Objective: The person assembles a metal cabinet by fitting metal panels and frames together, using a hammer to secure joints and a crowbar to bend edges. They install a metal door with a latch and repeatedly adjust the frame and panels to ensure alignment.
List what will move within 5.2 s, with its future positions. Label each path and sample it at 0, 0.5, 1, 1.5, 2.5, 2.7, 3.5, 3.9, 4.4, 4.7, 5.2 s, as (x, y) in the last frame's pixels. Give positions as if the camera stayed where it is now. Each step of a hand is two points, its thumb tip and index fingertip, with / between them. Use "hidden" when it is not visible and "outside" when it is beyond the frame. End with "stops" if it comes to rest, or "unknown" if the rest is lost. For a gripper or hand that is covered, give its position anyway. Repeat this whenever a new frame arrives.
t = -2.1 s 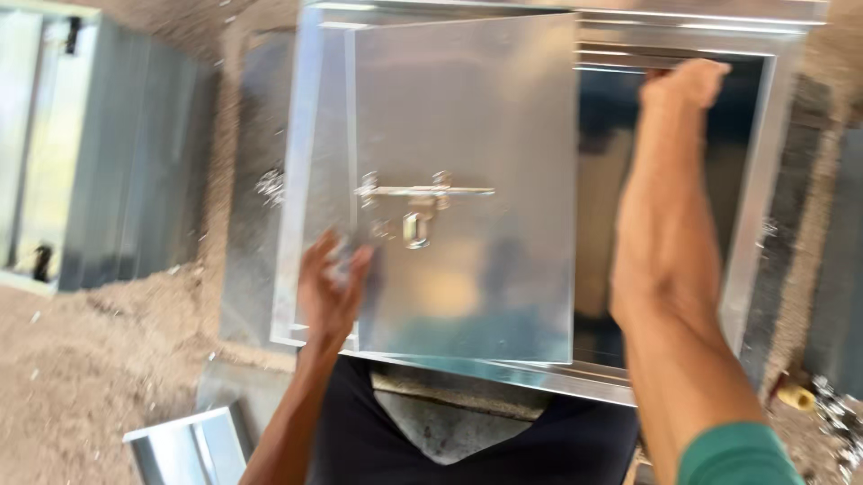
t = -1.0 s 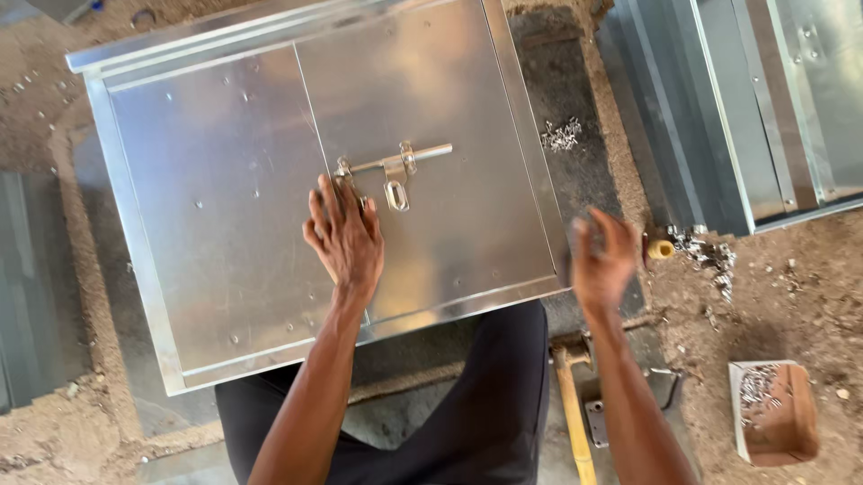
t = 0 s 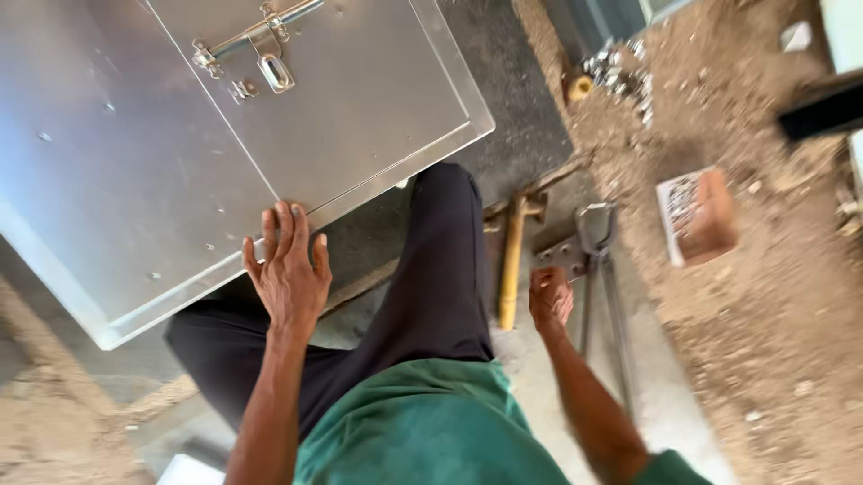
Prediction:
small hammer with brown wooden handle: hidden (542, 214) outside (463, 25) hidden hidden hidden (535, 182) (0, 44) outside outside
left hand: (318, 237)/(295, 209) (241, 114)/(243, 127) outside outside outside outside (215, 85)/(150, 54) (300, 262)/(298, 246) outside outside (3, 176)/outside
right hand: (522, 271)/(524, 266) (531, 234)/(530, 227) outside (473, 38)/(479, 33) outside outside (466, 160)/(481, 154) (549, 197)/(539, 199) (140, 82)/(105, 26) unknown

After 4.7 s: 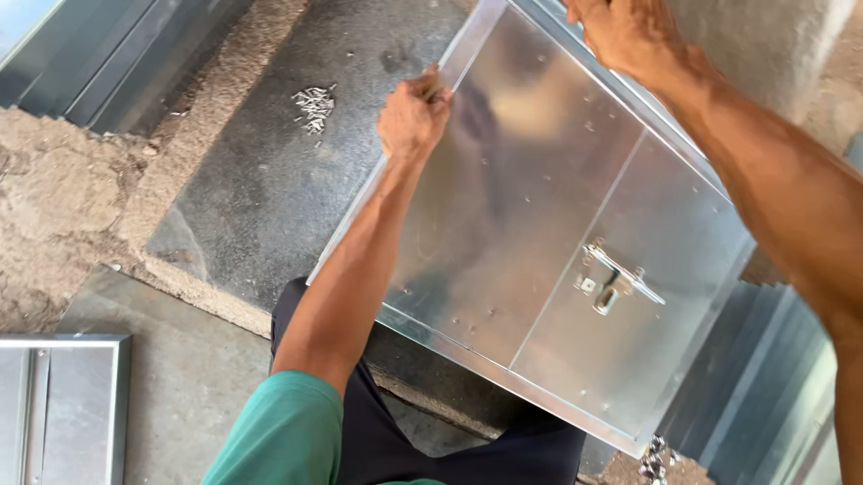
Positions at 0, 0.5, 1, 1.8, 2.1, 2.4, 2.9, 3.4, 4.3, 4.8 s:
small hammer with brown wooden handle: (618, 211) (594, 169) outside outside outside outside outside hidden hidden hidden
red marking pen: (625, 447) (625, 447) (625, 447) (625, 447) (625, 447) (625, 447) (642, 454) (664, 464) (619, 285) (593, 240)
small metal latch bracket: hidden hidden hidden hidden hidden hidden hidden (516, 327) (543, 233) (553, 235)
left hand: (454, 79)/(441, 46) (436, 155)/(419, 101) (405, 271)/(414, 246) (519, 479)/(515, 470) (552, 473)/(546, 462) (546, 469)/(544, 446) (537, 471)/(553, 463) (498, 333)/(512, 337) (543, 229)/(546, 228) (551, 235)/(558, 232)

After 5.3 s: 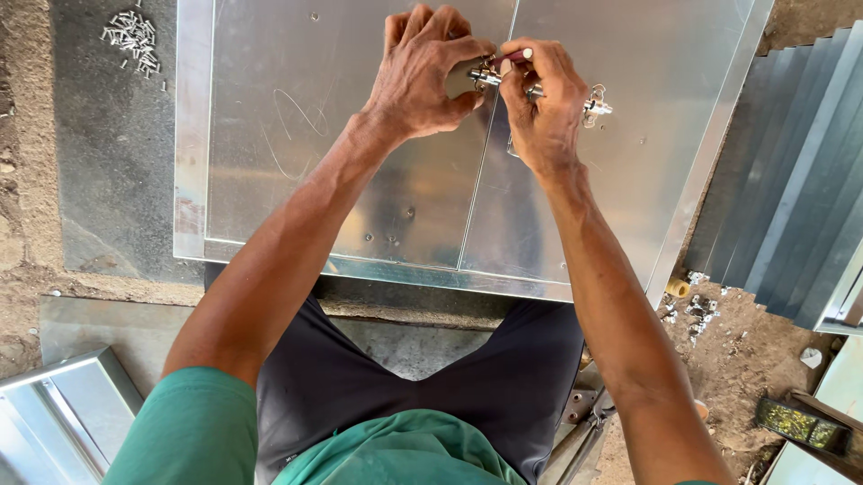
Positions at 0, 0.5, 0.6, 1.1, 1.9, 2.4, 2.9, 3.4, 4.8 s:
metal door panel with sliding latch: (607, 141) (607, 141) (607, 141) (607, 141) (406, 67) (410, 54) outside (92, 375) hidden
plain metal door panel: (337, 121) (337, 121) (337, 121) (337, 121) outside outside outside hidden hidden
long-handled steel tongs: (588, 445) (588, 445) (588, 445) (588, 445) hidden hidden hidden hidden outside
red marking pen: (514, 57) (508, 73) (506, 78) (585, 75) hidden hidden hidden (614, 316) hidden
small metal latch bracket: (483, 74) (482, 71) (483, 72) (394, 24) hidden hidden hidden hidden hidden
left hand: (474, 102)/(487, 61) (478, 99)/(485, 62) (479, 98)/(483, 61) (401, 44)/(416, 33) (300, 125)/(290, 35) (327, 74)/(269, 71) outside (208, 365)/(176, 364) (461, 291)/(472, 223)
right hand: (513, 65)/(507, 49) (507, 73)/(503, 65) (501, 81)/(498, 70) (567, 99)/(573, 73) (536, 133)/(526, 128) (480, 148)/(511, 133) (264, 298)/(247, 289) (606, 318)/(598, 311) outside

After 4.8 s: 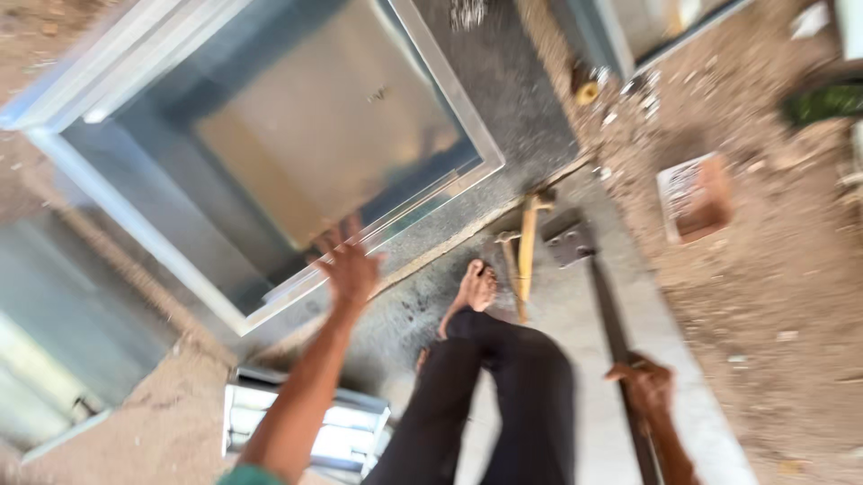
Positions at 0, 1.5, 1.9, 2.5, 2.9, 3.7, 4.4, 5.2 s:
long-handled steel tongs: (618, 344) (363, 154) (364, 172) (368, 165) (362, 156) (400, 204) (260, 116) (274, 102)
left hand: (388, 259)/(358, 218) (293, 110)/(320, 139) (292, 133)/(330, 175) (321, 187)/(324, 178) (304, 171)/(302, 166) (325, 206)/(335, 221) (226, 127)/(252, 117) (247, 106)/(272, 116)
right hand: (600, 365)/(618, 357) (258, 206)/(257, 225) (267, 223)/(266, 241) (272, 228)/(305, 226) (260, 197)/(280, 205) (301, 216)/(318, 225) (271, 119)/(285, 112) (336, 130)/(332, 110)

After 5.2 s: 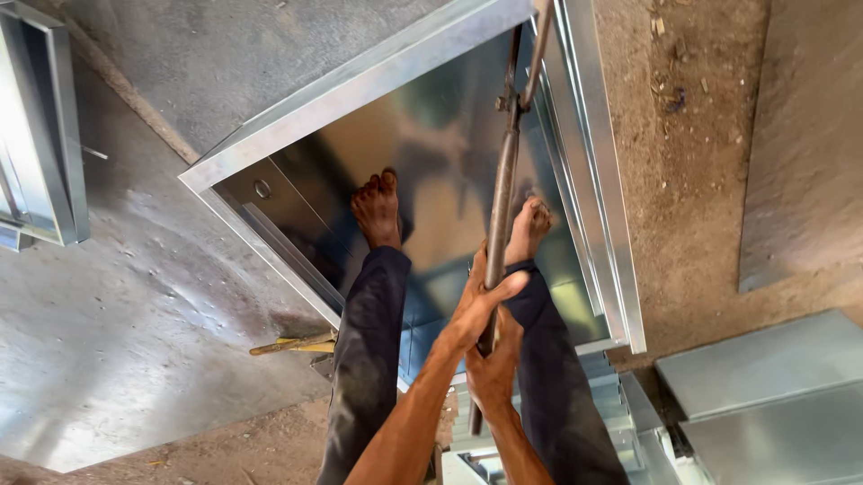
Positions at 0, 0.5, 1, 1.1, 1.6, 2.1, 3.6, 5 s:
long-handled steel tongs: (506, 189) (479, 181) (516, 210) (507, 240) (366, 244) (369, 203) (417, 353) (392, 274)
left hand: (511, 277)/(493, 243) (475, 268)/(470, 243) (491, 253)/(486, 246) (487, 280)/(489, 281) (412, 247)/(430, 242) (447, 241)/(438, 230) (435, 251)/(443, 218) (385, 240)/(394, 235)
right hand: (468, 335)/(486, 323) (437, 309)/(445, 316) (518, 393)/(523, 404) (539, 424)/(544, 421) (433, 354)/(455, 369) (487, 305)/(480, 280) (423, 382)/(426, 377) (412, 195)/(389, 165)

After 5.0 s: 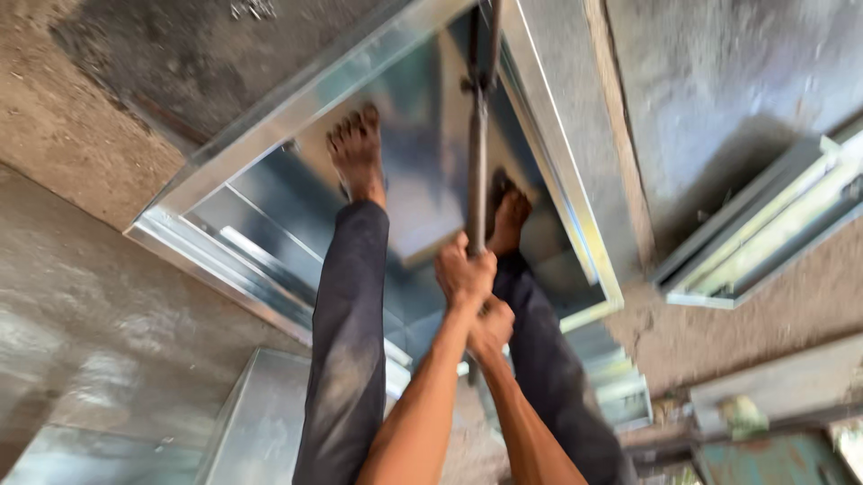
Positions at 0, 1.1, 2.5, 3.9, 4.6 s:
long-handled steel tongs: (479, 162) outside outside stops
steel block with holes: hidden hidden hidden outside (622, 98)
left hand: (484, 247)/(474, 245) (313, 59)/(302, 70) outside outside outside
right hand: (457, 289)/(472, 290) outside outside outside (597, 108)/(570, 83)

